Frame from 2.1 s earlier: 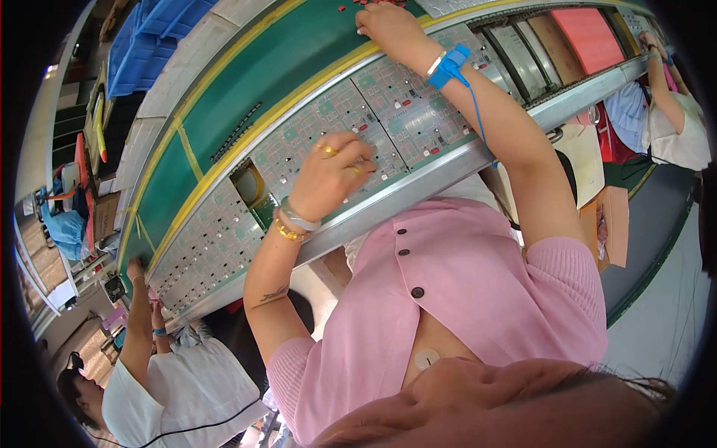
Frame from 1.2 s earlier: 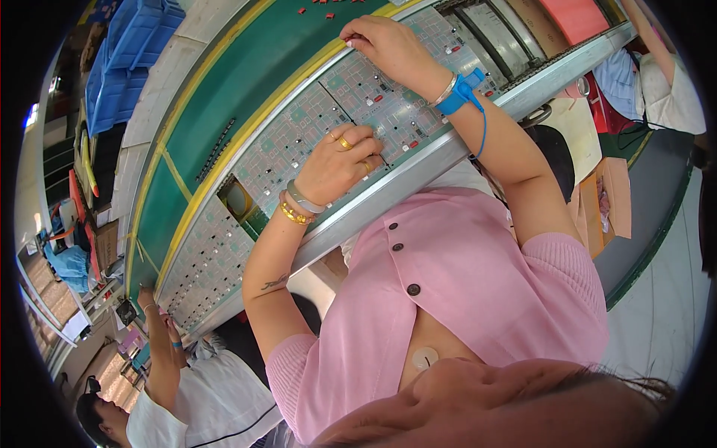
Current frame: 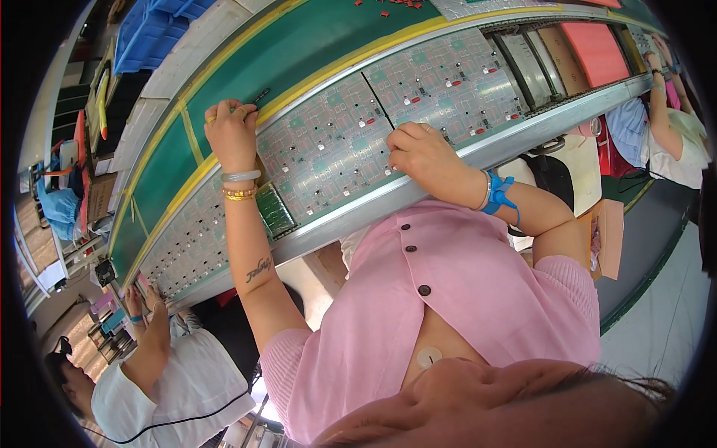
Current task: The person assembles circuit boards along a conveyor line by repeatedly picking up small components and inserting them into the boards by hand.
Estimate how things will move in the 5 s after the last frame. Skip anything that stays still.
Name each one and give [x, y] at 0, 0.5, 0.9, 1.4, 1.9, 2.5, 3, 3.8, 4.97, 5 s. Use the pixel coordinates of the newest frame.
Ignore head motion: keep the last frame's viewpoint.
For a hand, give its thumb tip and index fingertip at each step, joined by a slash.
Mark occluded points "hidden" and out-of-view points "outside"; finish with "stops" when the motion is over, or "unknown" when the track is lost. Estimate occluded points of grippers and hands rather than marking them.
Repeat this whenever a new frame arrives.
small red component: hidden [384, 21] [379, 32] [390, 52] [390, 51] [329, 139] [366, 125] stops
left hand: [255, 115]/[252, 109] [300, 137]/[299, 129] [318, 144]/[328, 136] [326, 140]/[335, 134] [325, 144]/[333, 136] [253, 119]/[250, 113] [252, 120]/[249, 115] [350, 193]/[362, 184] stops
right hand: [402, 169]/[400, 166] [388, 29]/[391, 22] [382, 35]/[385, 29] [392, 55]/[393, 47] [392, 53]/[392, 45] [335, 139]/[334, 136] [337, 130]/[331, 124] [372, 44]/[373, 40] stops

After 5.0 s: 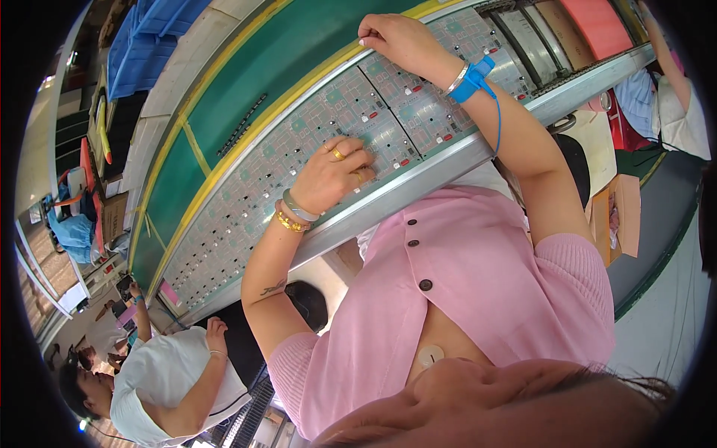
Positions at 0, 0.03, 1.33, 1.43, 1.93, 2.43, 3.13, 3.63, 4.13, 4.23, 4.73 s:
small red component: [362, 40] [361, 40] [388, 172] [389, 171] [401, 165] [412, 158] stops
small red component: hidden hidden hidden hidden hidden hidden hidden [381, 50] [379, 49] [380, 49] [374, 117]
left hand: [363, 185]/[372, 174] [363, 185]/[372, 174] [246, 131]/[242, 127] [247, 131]/[242, 127] [259, 123]/[257, 121] [312, 183]/[309, 178] [337, 146]/[338, 138] [335, 138]/[344, 128] [336, 138]/[343, 130] [337, 137]/[343, 129] [265, 125]/[260, 121]
right hand: [365, 41]/[369, 35] [364, 41]/[368, 35] [400, 173]/[397, 169] [402, 171]/[397, 166] [404, 172]/[399, 166] [397, 15]/[392, 8] outside [384, 53]/[381, 44] [383, 53]/[381, 43] [384, 52]/[381, 43] [383, 116]/[382, 108]

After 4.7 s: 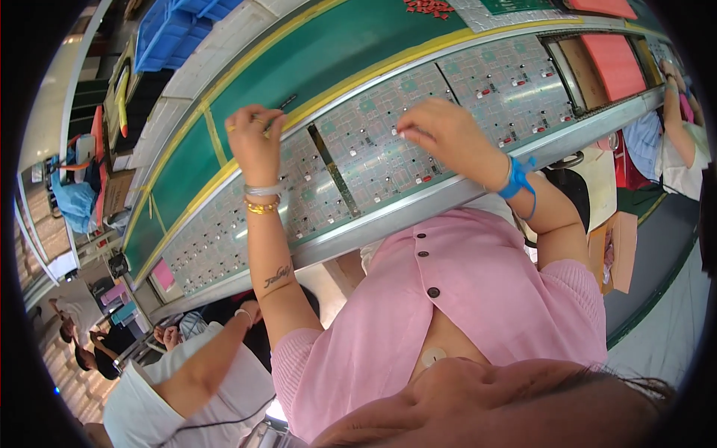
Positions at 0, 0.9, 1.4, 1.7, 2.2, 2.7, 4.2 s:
gray-green circuit board panel: [300, 193] [300, 193] [300, 193] [300, 193] [300, 193] [300, 193] [323, 171]
small red component: [399, 131] [372, 141] [359, 144] [427, 116] stops
left hand: [288, 122]/[285, 118] [270, 130]/[267, 124] [360, 192]/[361, 181] [373, 191]/[375, 179] [391, 187]/[398, 180] [395, 188]/[404, 181] [326, 188]/[304, 165]
right hand: [408, 132]/[408, 123] [380, 147]/[379, 144] [365, 145]/[367, 142] [401, 36]/[402, 32] [400, 40]/[406, 33] [411, 52]/[415, 47] [421, 6]/[422, 1]

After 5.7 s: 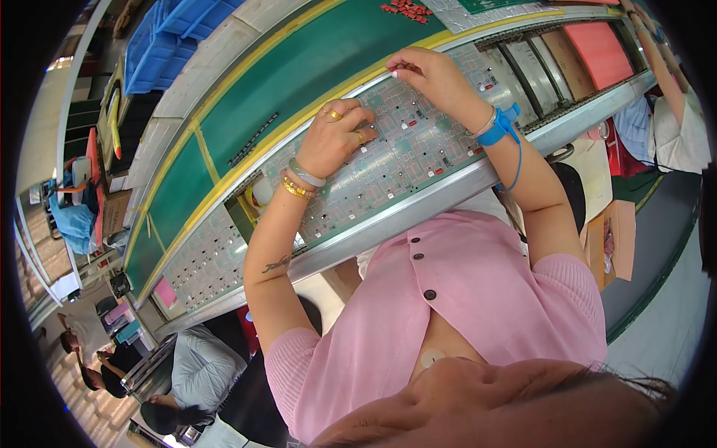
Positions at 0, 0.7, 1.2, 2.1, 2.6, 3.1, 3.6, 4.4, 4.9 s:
small red component: [394, 71] [391, 73] [387, 88] [405, 128] stops
small red component: hidden hidden hidden hidden hidden hidden [413, 45] [398, 189] [430, 174]
left hand: [363, 141]/[372, 135] [370, 142]/[380, 136] [334, 124]/[333, 117] [276, 118]/[274, 113] [385, 189]/[390, 183] [393, 191]/[406, 183] [378, 177]/[384, 169] [270, 119]/[267, 115] [286, 212]/[285, 206]
right hand: [398, 75]/[392, 64] [393, 77]/[392, 69] [392, 93]/[390, 85] [384, 121]/[380, 114] [424, 27]/[430, 24] [423, 27]/[428, 24] [417, 51]/[415, 45] [405, 190]/[404, 185] [419, 118]/[414, 107]

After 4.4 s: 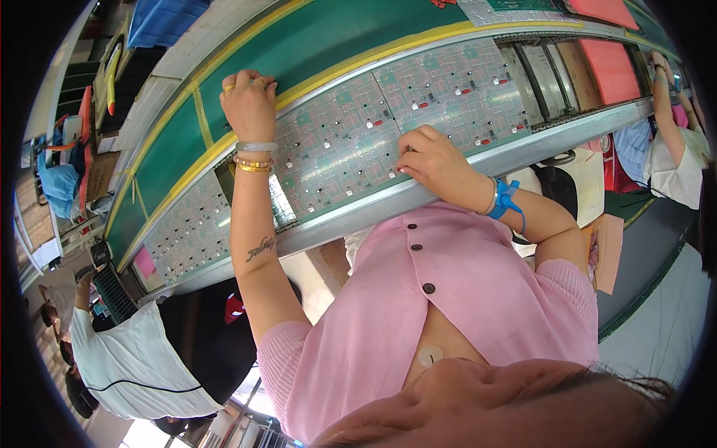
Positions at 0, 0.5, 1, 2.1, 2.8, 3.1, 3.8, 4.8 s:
small red component: [401, 169] [436, 157] [436, 157] [436, 157] [436, 157] [436, 157] [436, 157] hidden
small red component: hidden hidden [439, 7] [428, 49] [427, 50] [427, 50] [416, 67] hidden
left hand: [273, 86]/[271, 82] [278, 184]/[277, 178] [341, 150]/[346, 142] [363, 122]/[375, 115] [364, 122]/[376, 117] [361, 124]/[373, 118] [347, 107]/[348, 99] [306, 147]/[304, 140]
right hand: [405, 173]/[405, 168] [429, 102]/[425, 90] [433, 10]/[439, 5] [430, 54]/[434, 48] [429, 56]/[433, 49] [429, 56]/[433, 50] [417, 71]/[413, 65] [378, 127]/[376, 122]

